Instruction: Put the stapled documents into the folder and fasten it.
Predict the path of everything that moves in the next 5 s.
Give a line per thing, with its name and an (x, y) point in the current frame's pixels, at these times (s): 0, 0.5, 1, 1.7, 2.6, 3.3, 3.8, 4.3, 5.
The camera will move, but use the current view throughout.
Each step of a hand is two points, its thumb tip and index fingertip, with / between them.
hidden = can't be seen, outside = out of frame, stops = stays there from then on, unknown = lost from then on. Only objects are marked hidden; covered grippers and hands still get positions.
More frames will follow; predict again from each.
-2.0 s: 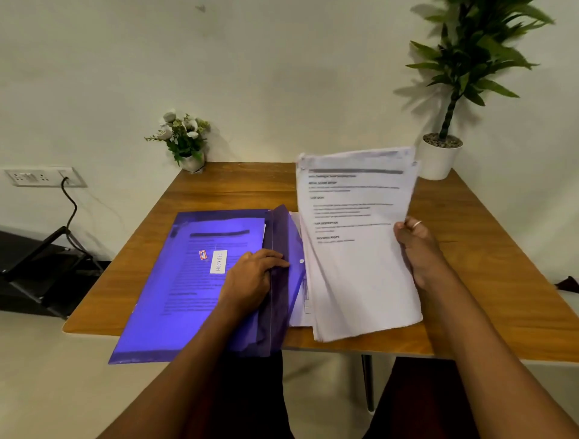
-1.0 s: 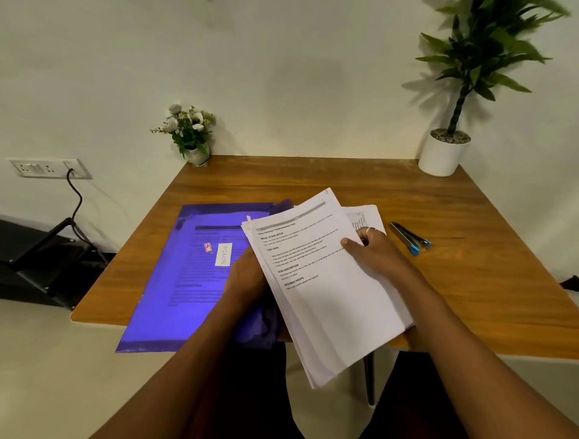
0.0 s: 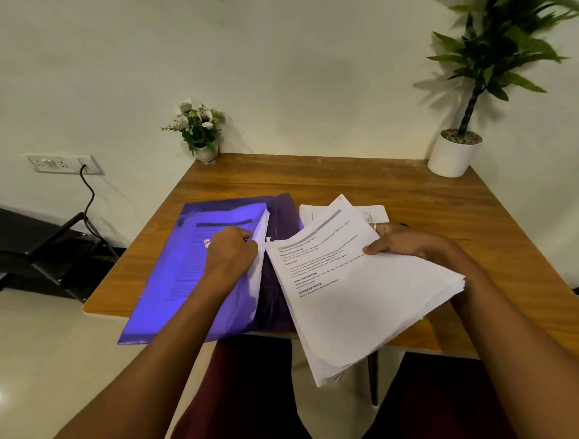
purple plastic snap folder: (217, 266) (219, 262) (218, 264) (228, 265) (241, 260) (241, 258) (240, 255) (239, 255) (235, 258)
stapled document with text headings: (355, 285) (337, 279) (340, 266) (315, 248) (274, 252) (264, 249) (254, 255) (249, 257) (231, 258)
left hand: (247, 244)/(251, 247) (248, 244)/(242, 251) (255, 242)/(252, 248) (246, 263)/(272, 234) (266, 245)/(272, 219) (261, 241)/(265, 212) (260, 241)/(263, 211) (263, 241)/(265, 214) (271, 252)/(271, 229)
right hand: (362, 254)/(351, 239) (341, 241)/(330, 235) (341, 234)/(331, 225) (331, 216)/(338, 212) (275, 245)/(282, 229) (265, 276)/(269, 276) (264, 290)/(253, 274) (270, 269)/(270, 274) (329, 241)/(322, 226)

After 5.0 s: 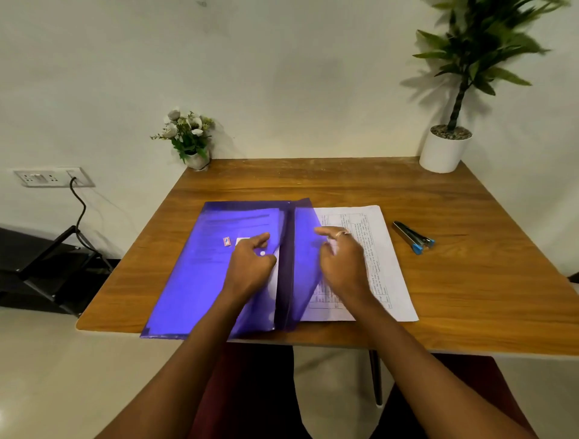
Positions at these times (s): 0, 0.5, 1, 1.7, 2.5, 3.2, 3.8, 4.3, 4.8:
purple plastic snap folder: (232, 266) (233, 268) (233, 267) (232, 269) (233, 264) (231, 263) (225, 263) (237, 264) (245, 264)
stapled document with printed tables: (357, 261) (353, 262) (359, 258) (380, 208) (340, 240) (316, 256) (310, 258) (268, 262) (242, 269)
left hand: (268, 258)/(266, 235) (287, 272)/(309, 260) (289, 268)/(307, 265) (285, 273)/(310, 267) (277, 249)/(281, 225) (272, 247)/(281, 221) (264, 227)/(257, 212) (273, 231)/(269, 215) (281, 234)/(281, 220)
right hand: (325, 244)/(317, 229) (361, 255)/(382, 241) (380, 245)/(381, 235) (411, 213)/(414, 204) (369, 241)/(379, 227) (340, 259)/(334, 240) (341, 268)/(334, 257) (287, 235)/(291, 226) (294, 240)/(289, 229)

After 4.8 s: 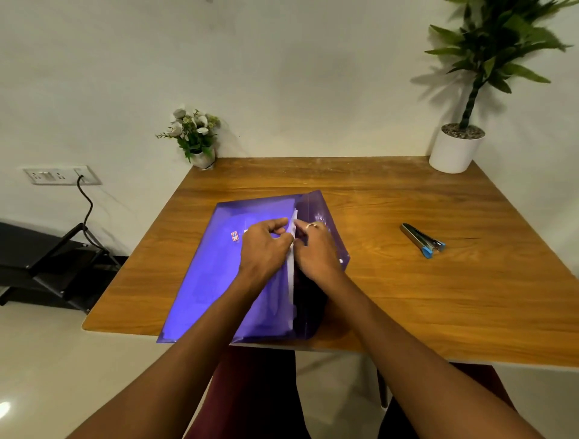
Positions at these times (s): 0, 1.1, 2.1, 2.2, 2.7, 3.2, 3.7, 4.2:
purple plastic snap folder: (249, 265) (298, 274) (289, 273) (288, 274) (290, 274) (291, 274) (312, 271) (336, 267)
stapled document with printed tables: (246, 270) (285, 276) stops
left hand: (286, 236)/(286, 221) (324, 269)/(313, 245) (325, 277)/(297, 233) (326, 280)/(298, 233) (325, 282)/(299, 235) (317, 282)/(307, 247) (293, 259)/(269, 237) (316, 251)/(296, 233)
right hand: (299, 242)/(294, 230) (369, 249)/(375, 247) (324, 262)/(317, 261) (325, 263)/(322, 267) (322, 264)/(321, 266) (312, 263)/(319, 255) (321, 253)/(333, 232) (348, 253)/(357, 231)

